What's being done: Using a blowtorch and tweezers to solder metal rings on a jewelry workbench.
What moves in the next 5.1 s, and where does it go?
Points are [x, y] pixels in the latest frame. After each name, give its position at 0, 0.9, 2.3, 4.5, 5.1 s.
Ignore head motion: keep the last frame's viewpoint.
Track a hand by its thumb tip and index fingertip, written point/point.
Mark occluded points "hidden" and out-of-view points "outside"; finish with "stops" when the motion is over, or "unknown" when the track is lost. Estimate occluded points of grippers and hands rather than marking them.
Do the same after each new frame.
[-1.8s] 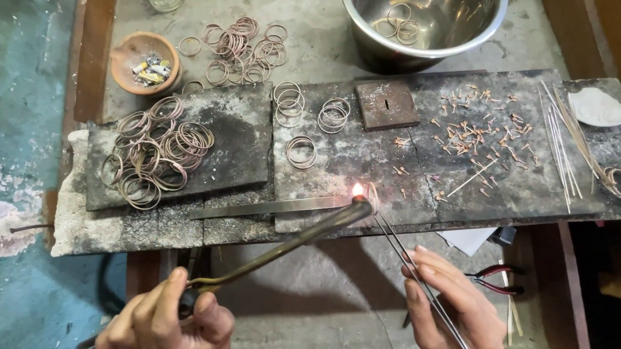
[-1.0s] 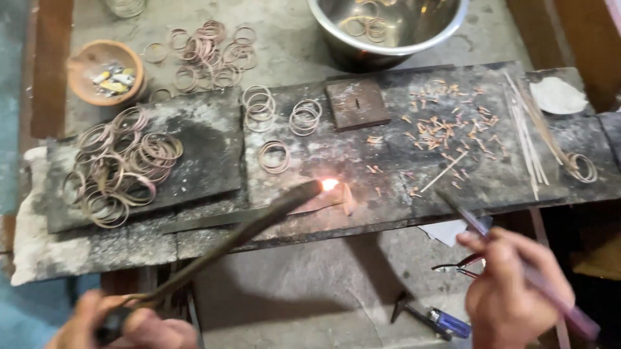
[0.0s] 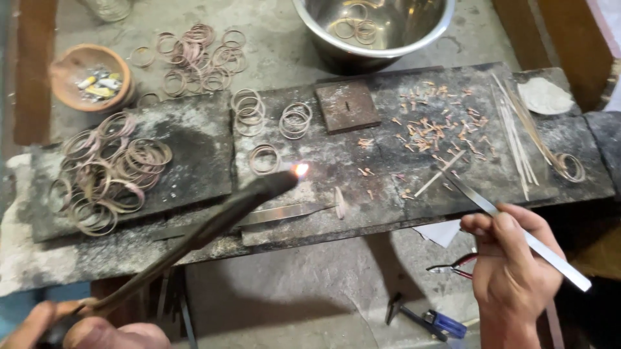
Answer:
brass blowtorch: [180, 250] [236, 270] [242, 276] hidden [186, 238]
steel tweezers: [514, 228] [460, 227] [458, 231] [437, 266] [413, 272]
left hand: [125, 320]/[97, 344] [115, 344]/[88, 319] [99, 309]/[105, 331] unknown
right hand: [502, 217]/[504, 208] [449, 233]/[458, 217] [445, 239]/[452, 219] [412, 257]/[417, 245] [399, 270]/[399, 254]

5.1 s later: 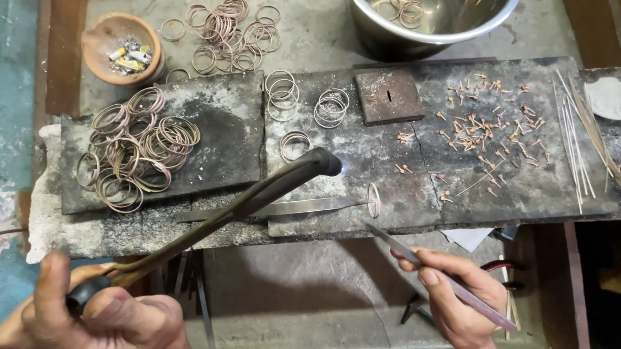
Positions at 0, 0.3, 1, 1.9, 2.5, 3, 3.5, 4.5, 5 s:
brass blowtorch: [209, 223] [209, 223] [247, 251] [230, 257] [257, 263] [260, 269] [258, 272] [256, 280] [251, 283]
steel tweezers: [439, 276] [441, 272] [489, 244] [496, 258] [485, 259] stops
small copper stud: hidden [360, 213] hidden [393, 209] hidden hidden hidden [381, 210] [380, 210]
left hand: [92, 300]/[49, 255] [94, 296]/[52, 255] [132, 299]/[127, 295] [114, 284]/[107, 286] [156, 309]/[106, 301] [157, 311]/[109, 303] [134, 316]/[96, 276] [118, 326]/[127, 299] [113, 332]/[117, 297]
right hand: [423, 273]/[425, 256] [425, 268]/[426, 254] [465, 240]/[465, 225] [468, 250]/[474, 236] [457, 253]/[464, 238] stops

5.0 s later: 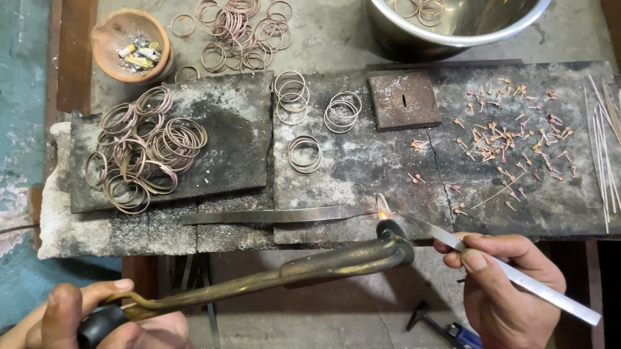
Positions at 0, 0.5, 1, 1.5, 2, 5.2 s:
left hand: [121, 325]/[125, 291] [99, 296]/[124, 288] [116, 306]/[132, 290] [109, 301]/[132, 292] [118, 320]/[125, 293] [126, 320]/[136, 295]

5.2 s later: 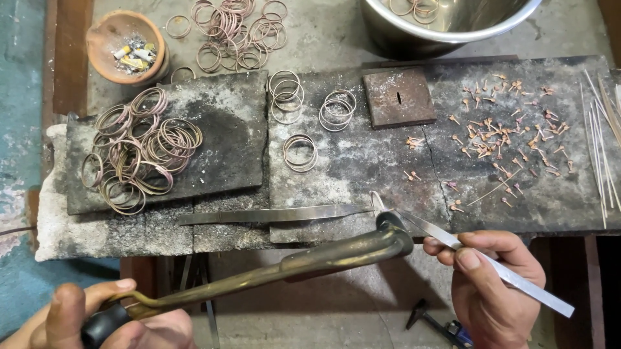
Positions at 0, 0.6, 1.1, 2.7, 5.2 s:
brass blowtorch: [257, 276] [257, 276] [256, 278] [195, 224] hidden
steel tweezers: [485, 262] [484, 261] [484, 261] [509, 251] outside
metal ring: [377, 204] [377, 204] [377, 204] [390, 193] hidden
small copper stud: [385, 211] [385, 211] [385, 211] [397, 204] hidden
left hand: [121, 323]/[131, 298] [121, 306]/[127, 275] [124, 329]/[132, 286] [48, 283]/[83, 264] unknown
right hand: [465, 258]/[469, 240] [465, 259]/[468, 241] [465, 258]/[467, 242] [460, 231]/[459, 214] outside

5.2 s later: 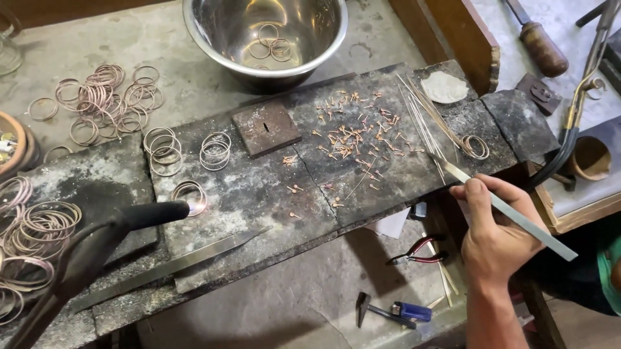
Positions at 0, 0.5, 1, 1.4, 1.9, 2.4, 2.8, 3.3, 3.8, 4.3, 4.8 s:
brass blowtorch: hidden [74, 294] [91, 305] [115, 293] [15, 308] [36, 314] [66, 310] [89, 306] outside [36, 190] [204, 158]
steel tweezers: [500, 205] [444, 205] [451, 195] [438, 175] [302, 169] [339, 136] [371, 142] [298, 108] [335, 164] [386, 247] [343, 269]
metal ring: hidden hidden hidden hidden hidden hidden hidden hidden [272, 211] [262, 215] [252, 220]
right hand: [474, 177]/[479, 178] [410, 203]/[413, 196] [424, 193]/[430, 177] [425, 179]/[423, 166] [274, 182]/[273, 166] [307, 148]/[308, 125] [344, 145]/[346, 134] [264, 117]/[269, 110] [320, 198]/[307, 192] [368, 242]/[359, 216] [326, 265]/[325, 247]

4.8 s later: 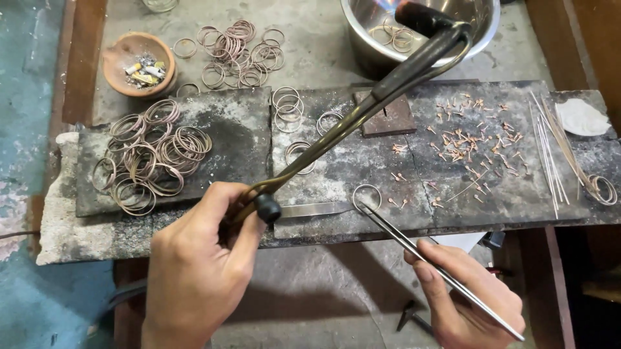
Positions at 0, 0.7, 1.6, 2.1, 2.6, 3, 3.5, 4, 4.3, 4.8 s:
brass blowtorch: [344, 128] [390, 136] [387, 141] [260, 117] [218, 167] [180, 211] [268, 241] [271, 243] [266, 250] [258, 260]
steel tweezers: [440, 270] [444, 236] [443, 241] [573, 223] [573, 142] [533, 192] [501, 261] [482, 240] [477, 237] [475, 238]
metal ring: [367, 198] [379, 200] stops
thin solder wire: [467, 186] [467, 186] [467, 186] [467, 186] [467, 186] [469, 175] [399, 191] hidden hidden hidden
left hand: [264, 212]/[252, 207] [302, 218]/[303, 198] [307, 220]/[303, 196] [228, 239]/[183, 205] unknown
right hand: [421, 261]/[423, 244] [463, 239]/[450, 227] [465, 244]/[447, 233] [552, 233]/[553, 217] [534, 174]/[518, 160] [555, 191]/[537, 203] [470, 255]/[465, 245] [459, 239]/[467, 225] [458, 239]/[466, 225] [455, 240]/[462, 226]

